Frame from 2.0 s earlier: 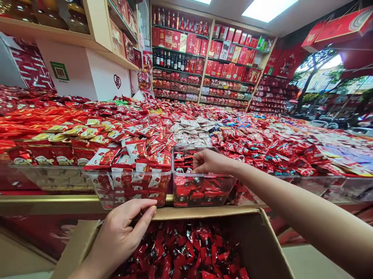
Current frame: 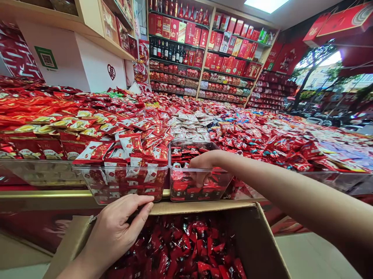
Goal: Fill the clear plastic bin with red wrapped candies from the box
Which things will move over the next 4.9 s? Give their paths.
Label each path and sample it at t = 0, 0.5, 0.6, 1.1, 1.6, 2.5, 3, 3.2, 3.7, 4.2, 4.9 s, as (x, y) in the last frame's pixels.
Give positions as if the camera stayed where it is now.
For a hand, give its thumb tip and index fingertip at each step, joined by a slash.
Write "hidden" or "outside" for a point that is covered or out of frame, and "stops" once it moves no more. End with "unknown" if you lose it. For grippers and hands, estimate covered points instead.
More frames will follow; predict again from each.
left hand: (149, 210)/(154, 201) (149, 209)/(154, 200) (149, 210)/(153, 201) (149, 210)/(154, 201) (150, 210)/(155, 201) (190, 168)/(196, 170) (210, 173)/(207, 189) (210, 170)/(210, 185) (210, 173)/(208, 185) (208, 173)/(207, 184) (212, 173)/(207, 188)
right hand: (198, 194)/(198, 187) (193, 190)/(188, 183) (193, 189)/(189, 183) (195, 189)/(191, 192) (197, 186)/(192, 189) (201, 187)/(194, 192) (203, 185)/(199, 186) (203, 183)/(199, 182) (200, 189)/(195, 184) (203, 187)/(199, 186) (203, 188)/(199, 184)

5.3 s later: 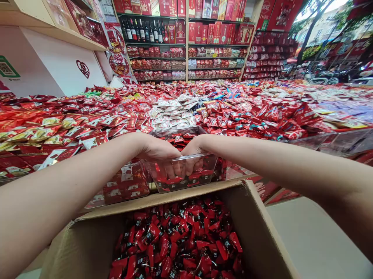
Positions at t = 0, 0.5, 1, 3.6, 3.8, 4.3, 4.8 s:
left hand: (187, 164)/(186, 178) (177, 163)/(174, 164) (174, 177)/(171, 172) (175, 174)/(173, 169) stops
right hand: (187, 181)/(185, 179) (180, 175)/(182, 173) (178, 177)/(173, 171) (186, 181)/(180, 175) (188, 179)/(179, 172) (183, 179)/(177, 174) (179, 151)/(180, 153)

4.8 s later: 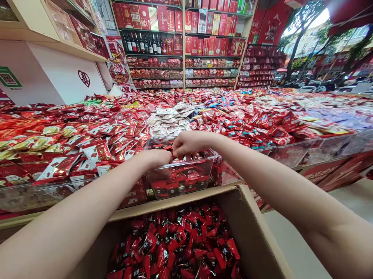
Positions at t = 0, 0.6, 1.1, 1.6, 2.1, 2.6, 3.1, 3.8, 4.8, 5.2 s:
red and black wrapped candy: hidden hidden hidden (174, 249) (167, 248) (171, 248) (192, 159) hidden hidden hidden
right hand: (176, 158)/(177, 160) (206, 246)/(204, 243) (212, 237)/(210, 244) (179, 246)/(181, 246) (181, 269)/(177, 267) (177, 270)/(179, 246) (200, 168)/(200, 163) (181, 174)/(186, 167) (189, 165)/(190, 163) (190, 173)/(192, 167)

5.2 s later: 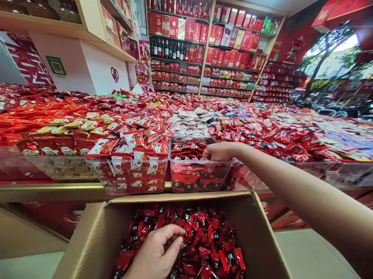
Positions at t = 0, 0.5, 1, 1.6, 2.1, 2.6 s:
left hand: (183, 237)/(187, 239) (181, 245)/(187, 244) (183, 247)/(188, 248) (184, 250)/(189, 251) (184, 255)/(191, 254) (183, 258)/(189, 258)
right hand: (209, 171)/(211, 166) (209, 174)/(209, 170) (203, 179)/(204, 174) (200, 181)/(200, 175) (201, 182)/(201, 177) (197, 178)/(198, 172)

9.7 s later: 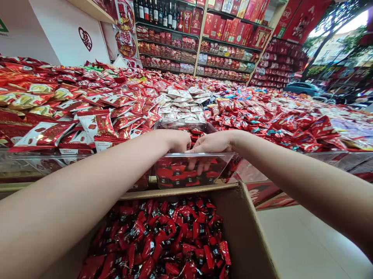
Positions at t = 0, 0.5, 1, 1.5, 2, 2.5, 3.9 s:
left hand: (185, 157)/(188, 157) (189, 166)/(190, 163) (192, 166)/(187, 164) (195, 166)/(187, 166) (200, 154)/(190, 155) (181, 234)/(190, 225) (175, 226)/(162, 190)
right hand: (185, 158)/(190, 169) (196, 168)/(196, 166) (195, 160)/(199, 163) (195, 148)/(200, 150) (194, 138)/(196, 141) (195, 126)/(202, 134) (205, 223)/(185, 218)

